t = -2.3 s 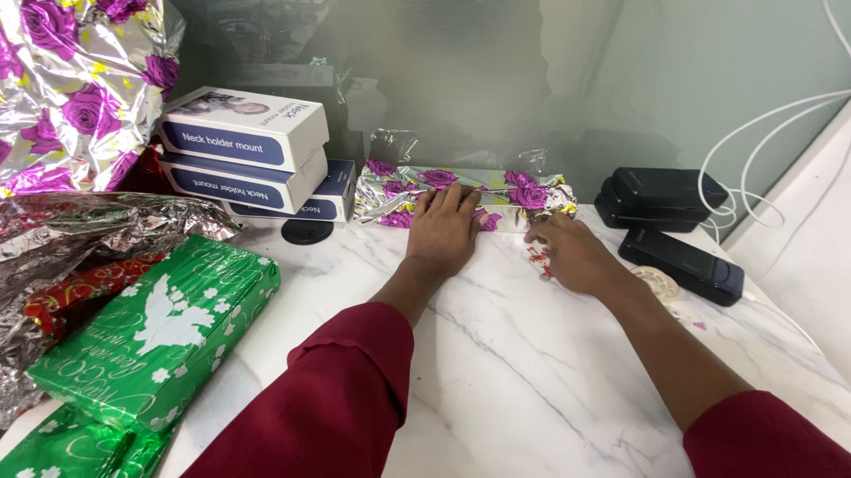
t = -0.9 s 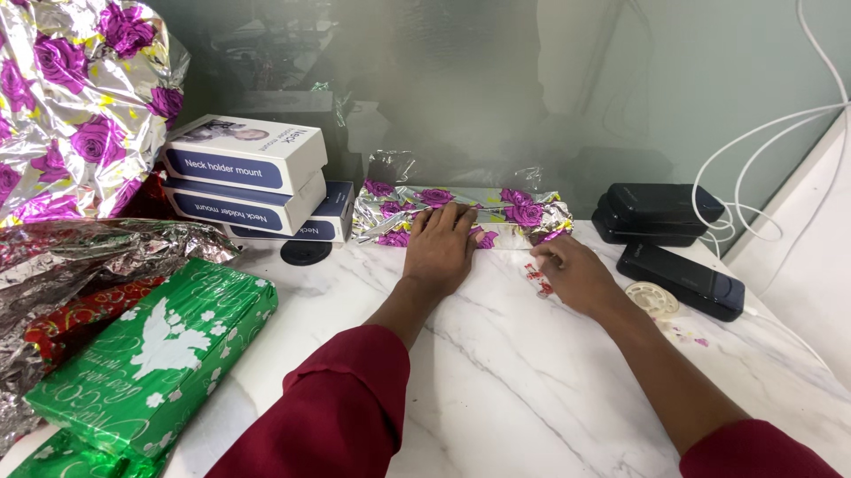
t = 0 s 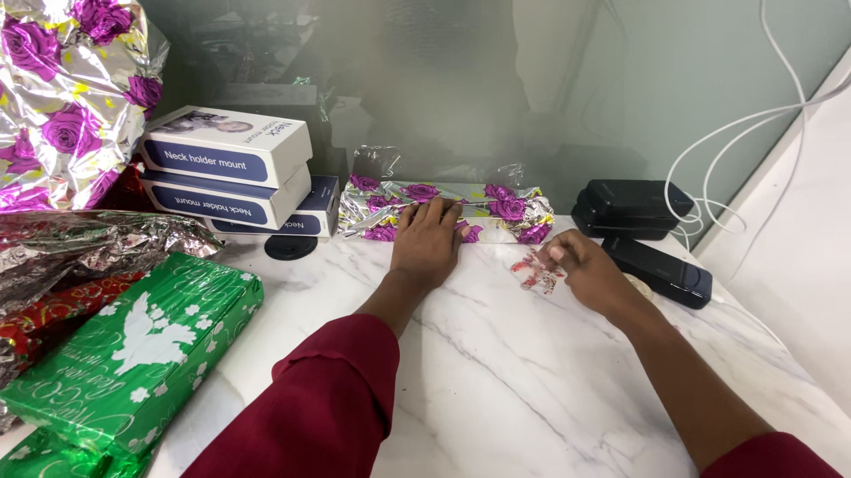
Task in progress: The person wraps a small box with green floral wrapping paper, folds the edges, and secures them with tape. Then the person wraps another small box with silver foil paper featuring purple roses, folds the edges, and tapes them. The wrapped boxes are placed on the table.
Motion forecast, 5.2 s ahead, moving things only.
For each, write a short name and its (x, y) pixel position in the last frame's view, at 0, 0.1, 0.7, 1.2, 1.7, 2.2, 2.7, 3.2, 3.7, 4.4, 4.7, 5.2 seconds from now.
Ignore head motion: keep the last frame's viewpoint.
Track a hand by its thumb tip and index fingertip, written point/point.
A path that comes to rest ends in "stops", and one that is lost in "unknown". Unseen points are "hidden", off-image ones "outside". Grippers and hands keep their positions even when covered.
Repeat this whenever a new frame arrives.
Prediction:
small piece of clear tape with red print: (545, 259) (551, 257) (489, 233) (471, 217) (456, 203) (449, 197) (448, 198) (449, 198) (461, 190) (458, 194) (459, 188) (464, 183)
left hand: (464, 230)/(459, 205) (463, 230)/(458, 205) (458, 227)/(454, 204) (448, 226)/(447, 191) (448, 205)/(448, 204) (440, 201)/(445, 199) (441, 200)/(442, 202) (446, 199)/(441, 202) (442, 202)/(446, 199) (452, 197)/(447, 197) stops
right hand: (550, 247)/(546, 255) (560, 239)/(552, 248) (496, 222)/(501, 211) (471, 212)/(478, 192) (461, 192)/(466, 172) (456, 188)/(465, 166) (450, 191)/(460, 167) (453, 188)/(463, 165) (468, 179)/(479, 153) (460, 185)/(470, 161) (465, 182)/(475, 164) (474, 171)/(483, 158)

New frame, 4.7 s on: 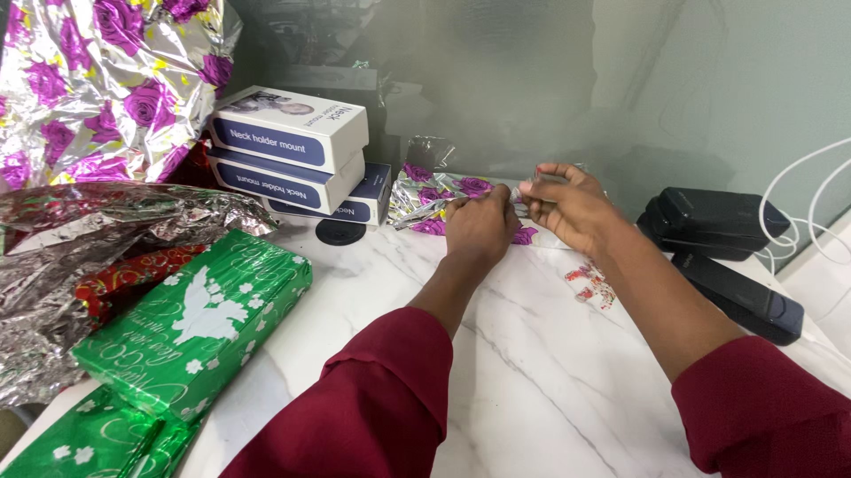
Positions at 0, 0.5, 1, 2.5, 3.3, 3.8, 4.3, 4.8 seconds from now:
small piece of clear tape with red print: (519, 191) (524, 186) (521, 189) (527, 192) (525, 193) (528, 194) (540, 173) (523, 209)
left hand: (508, 210)/(504, 207) (513, 206)/(508, 202) (517, 201)/(513, 193) (524, 204)/(519, 195) (522, 198)/(520, 199) (519, 204)/(518, 204) (514, 208)/(517, 202) (496, 226)/(512, 201)
right hand: (527, 186)/(539, 167) (537, 175)/(548, 161) (537, 181)/(547, 168) (540, 181)/(551, 169) (534, 183)/(549, 170) (539, 186)/(552, 171) (558, 167)/(564, 152) (527, 207)/(534, 178)

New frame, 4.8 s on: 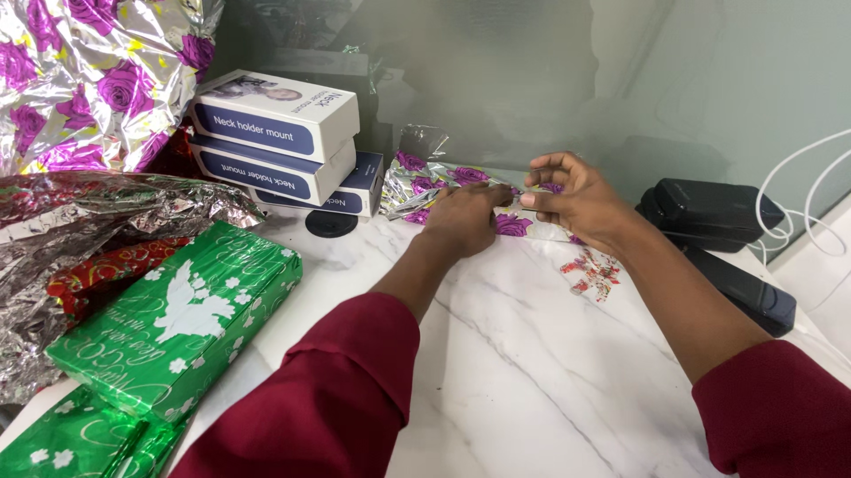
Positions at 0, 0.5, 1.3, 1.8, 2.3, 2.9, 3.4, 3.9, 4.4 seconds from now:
left hand: (492, 219)/(509, 193) (502, 231)/(503, 192) (513, 215)/(502, 188) (507, 217)/(500, 190) (506, 217)/(501, 192) (504, 215)/(499, 181) (504, 214)/(506, 187) (504, 213)/(503, 181) (532, 247)/(542, 225)
right hand: (524, 200)/(532, 170) (517, 198)/(521, 166) (511, 198)/(514, 166) (510, 189)/(514, 166) (512, 167)/(519, 166) (503, 179)/(511, 177) (510, 173)/(512, 172) (542, 185)/(538, 179) (605, 235)/(596, 231)

